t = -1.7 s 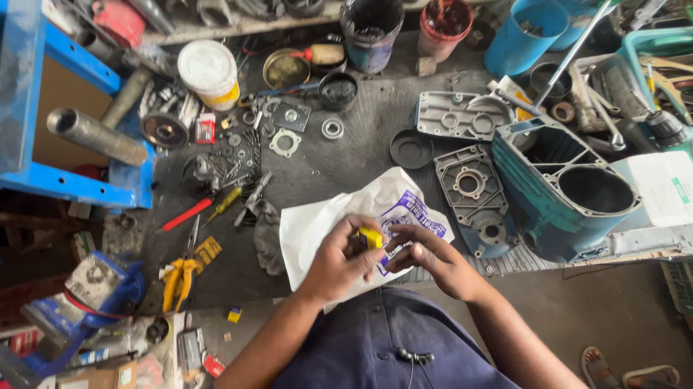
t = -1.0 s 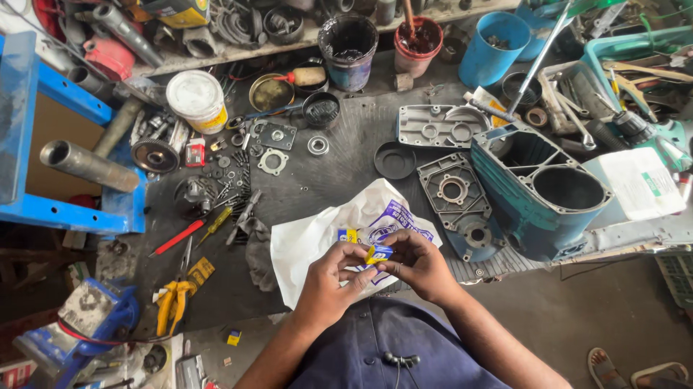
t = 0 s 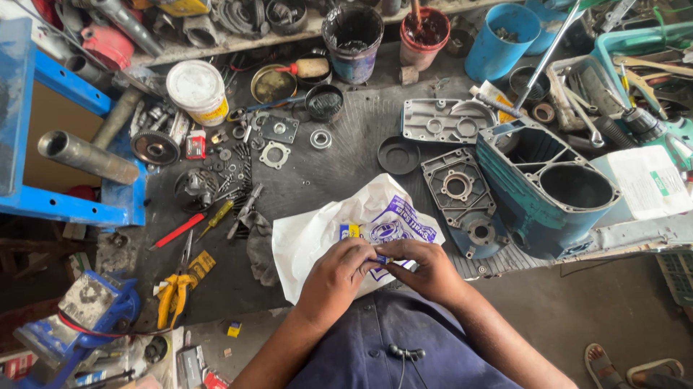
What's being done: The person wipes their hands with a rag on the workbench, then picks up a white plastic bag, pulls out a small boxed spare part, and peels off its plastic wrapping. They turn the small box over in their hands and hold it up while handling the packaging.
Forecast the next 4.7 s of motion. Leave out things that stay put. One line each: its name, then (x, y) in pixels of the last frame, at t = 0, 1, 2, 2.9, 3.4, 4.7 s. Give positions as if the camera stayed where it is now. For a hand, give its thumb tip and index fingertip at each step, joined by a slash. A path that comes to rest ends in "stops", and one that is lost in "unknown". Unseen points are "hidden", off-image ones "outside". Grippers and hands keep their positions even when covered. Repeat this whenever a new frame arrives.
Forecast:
small yellow and blue box: (381, 257) (394, 235) (375, 248) (378, 234) (373, 240) (380, 266)
left hand: (376, 266)/(370, 254) (372, 247)/(360, 238) (366, 244)/(370, 236) (365, 240)/(365, 237) (365, 242)/(366, 239) (373, 260)/(368, 253)
right hand: (386, 268)/(380, 249) (393, 253)/(406, 220) (381, 268)/(392, 239) (384, 244)/(388, 224) (373, 253)/(375, 237) (378, 286)/(378, 251)

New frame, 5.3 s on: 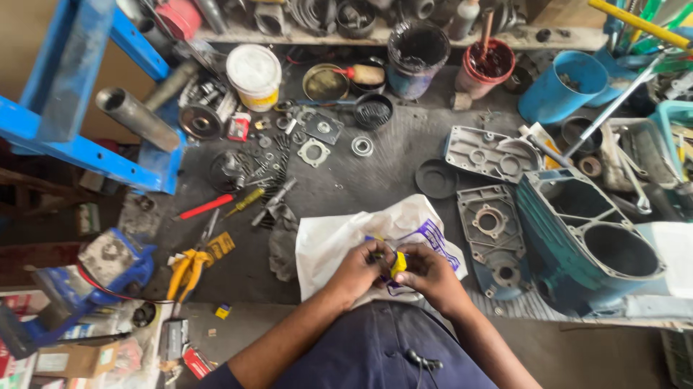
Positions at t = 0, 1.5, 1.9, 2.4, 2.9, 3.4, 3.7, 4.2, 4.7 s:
small yellow and blue box: (398, 264) hidden hidden (372, 258) (372, 258) (372, 258) (372, 258) (372, 258) hidden
small steel ball bearing: hidden (380, 250) (393, 256) (375, 269) (355, 282) (367, 278) (364, 281) (374, 282) (411, 267)
clear plastic wrapper: hidden (381, 250) (393, 256) (373, 271) (355, 281) (368, 277) (364, 278) (376, 281) (413, 266)
left hand: (392, 258)/(391, 258) (377, 261)/(377, 234) (384, 261)/(389, 246) (366, 265)/(372, 269) (351, 265)/(352, 260) (359, 280)/(366, 260) (363, 273)/(366, 258) (366, 280)/(367, 272) (399, 271)/(400, 267)
right hand: (397, 277)/(398, 256) (398, 267)/(389, 262) (399, 267)/(397, 263) (381, 277)/(384, 266) (374, 278)/(367, 277) (381, 279)/(378, 278) (376, 277)/(376, 273) (387, 286)/(386, 271) (423, 277)/(424, 256)

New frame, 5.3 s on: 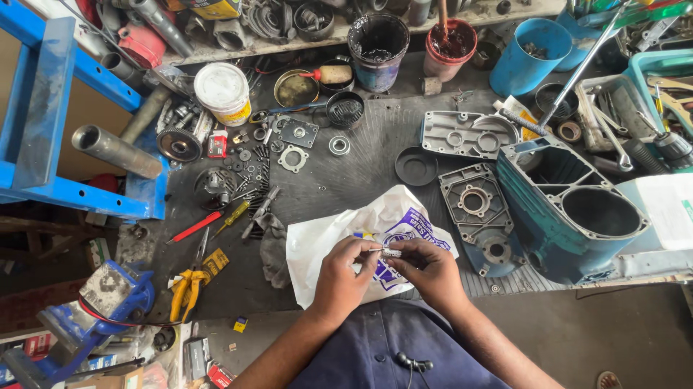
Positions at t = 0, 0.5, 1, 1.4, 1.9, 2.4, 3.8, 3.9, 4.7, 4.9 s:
small steel ball bearing: (388, 253) (382, 261) (380, 245) (380, 251) (386, 260) hidden (381, 247) (378, 229) (371, 241) (372, 240)
clear plastic wrapper: (389, 253) (383, 259) (380, 245) (381, 250) (387, 259) hidden (392, 257) (386, 250) (425, 218) (395, 216)
left hand: (377, 255)/(376, 248) (374, 256)/(380, 242) (375, 262)/(374, 249) (371, 256)/(370, 246) (379, 270)/(379, 258) (383, 270)/(383, 261) (371, 226)/(375, 231) (366, 220)/(372, 224) (365, 240)/(361, 232) (375, 252)/(371, 231)
right hand: (392, 264)/(391, 246) (389, 278)/(387, 254) (389, 260)/(391, 238) (386, 259)/(390, 241) (390, 271)/(395, 256) (389, 269)/(396, 265) (405, 260)/(405, 262) (400, 264)/(409, 266) (420, 233)/(433, 207) (399, 248)/(411, 213)

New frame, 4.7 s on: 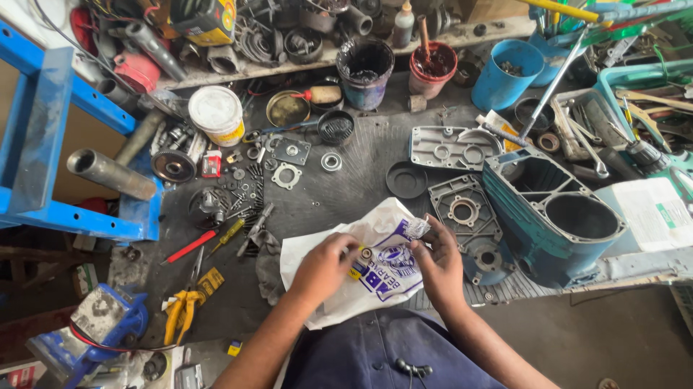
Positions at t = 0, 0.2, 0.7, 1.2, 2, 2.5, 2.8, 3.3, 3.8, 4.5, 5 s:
small yellow and blue box: (356, 252) (356, 252) (356, 252) (356, 252) (354, 258) (353, 262) (351, 263) (304, 331) (289, 388) (287, 369) (339, 317)
small steel ball bearing: (366, 254) (367, 253) (355, 221) (320, 174) stops
clear plastic wrapper: (417, 229) (388, 229) (388, 229) (388, 229) hidden hidden (228, 379) hidden hidden hidden hidden
left hand: (360, 254)/(355, 245) (370, 265)/(365, 244) (358, 218)/(356, 209) (345, 192)/(340, 190) (359, 273)/(360, 248) (331, 270)/(338, 263) outside/(247, 356) (269, 367)/(260, 345) outside/(284, 378) (288, 376)/(283, 359) (326, 322)/(323, 309)
right hand: (414, 244)/(425, 218) (393, 260)/(404, 225) (385, 272)/(390, 242) (382, 275)/(385, 242) (393, 246)/(393, 231) (370, 270)/(371, 255) (358, 274)/(349, 248) (311, 336)/(317, 315) (310, 379)/(307, 370) (308, 363)/(306, 352) (341, 319)/(345, 303)

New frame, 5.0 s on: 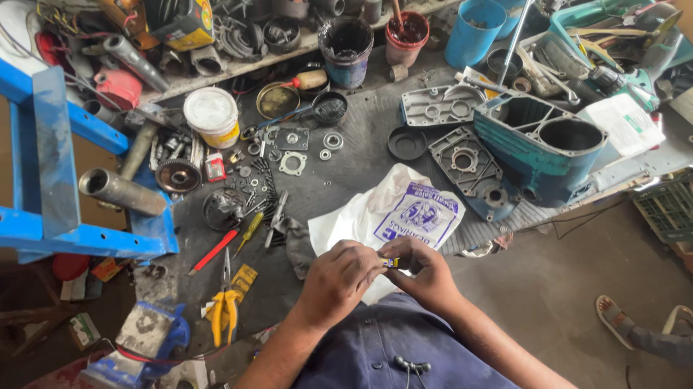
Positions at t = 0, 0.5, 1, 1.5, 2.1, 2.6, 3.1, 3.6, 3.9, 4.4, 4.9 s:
small yellow and blue box: (391, 263) (411, 227) (419, 218) (426, 215) (429, 220) (429, 220) (432, 220) (435, 224) hidden hidden hidden
small steel ball bearing: hidden hidden hidden (388, 223) (393, 224) (396, 222) (402, 221) hidden hidden hidden hidden
clear plastic wrapper: hidden hidden hidden (388, 221) (396, 222) (398, 219) (403, 219) (410, 225) (413, 229) (419, 235) (425, 241)
left hand: (380, 270)/(378, 256) (404, 234)/(401, 228) (415, 236)/(405, 233) (371, 210)/(387, 203) (400, 225)/(390, 226) (385, 219)/(382, 222) (411, 226)/(399, 214) (407, 227)/(405, 219) (403, 242)/(399, 238) (408, 258)/(404, 248) (423, 247)/(418, 240)
right hand: (385, 272)/(386, 256) (413, 245)/(413, 228) (421, 236)/(428, 199) (422, 226)/(428, 200) (407, 223)/(408, 221) (409, 228)/(403, 214) (411, 224)/(412, 224) (416, 229)/(418, 226) (413, 236)/(413, 224) (413, 246)/(413, 242) (423, 229)/(430, 240)

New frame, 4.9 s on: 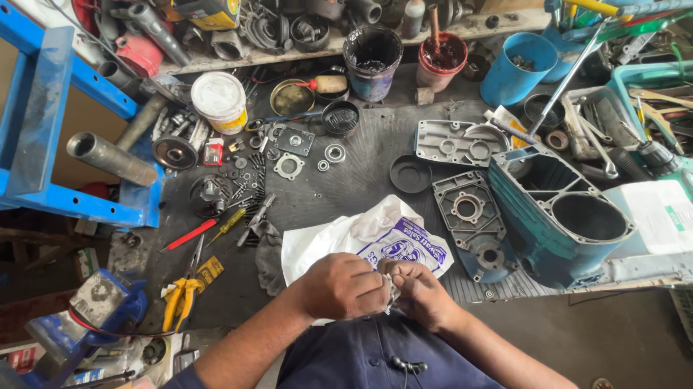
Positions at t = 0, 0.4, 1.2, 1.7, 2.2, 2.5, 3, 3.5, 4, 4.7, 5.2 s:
white plastic bag with purple print: (366, 240) (366, 240) (366, 240) (366, 240) (366, 240) (366, 240) (366, 240) (366, 240) (363, 260) (390, 259) (373, 266)
small yellow and blue box: hidden hidden hidden (412, 278) (400, 277) (394, 277) (384, 276) (295, 288) (207, 379) hidden hidden
small steel ball bearing: hidden hidden hidden (360, 256) (335, 231) (312, 179) stops
clear plastic wrapper: (391, 292) (379, 274) (378, 292) (377, 265) (385, 281) (384, 268) hidden hidden hidden hidden hidden
left hand: (385, 299)/(380, 291) (376, 284)/(366, 276) (364, 301)/(361, 293) (365, 265)/(367, 246) (349, 232)/(347, 225) (313, 176)/(310, 172) (371, 298)/(369, 255) (275, 303)/(282, 282) (206, 370)/(215, 365) (357, 288)/(365, 274) (377, 276)/(389, 265)
right hand: (395, 277)/(399, 291) (386, 284)/(389, 276) (386, 287)/(385, 300) (394, 276)/(397, 276) (396, 279)/(403, 291) (398, 267)/(394, 276) (381, 264)/(370, 266) (309, 280)/(299, 271) (307, 324)/(317, 300) (407, 319)/(412, 313) (345, 355)/(346, 345)

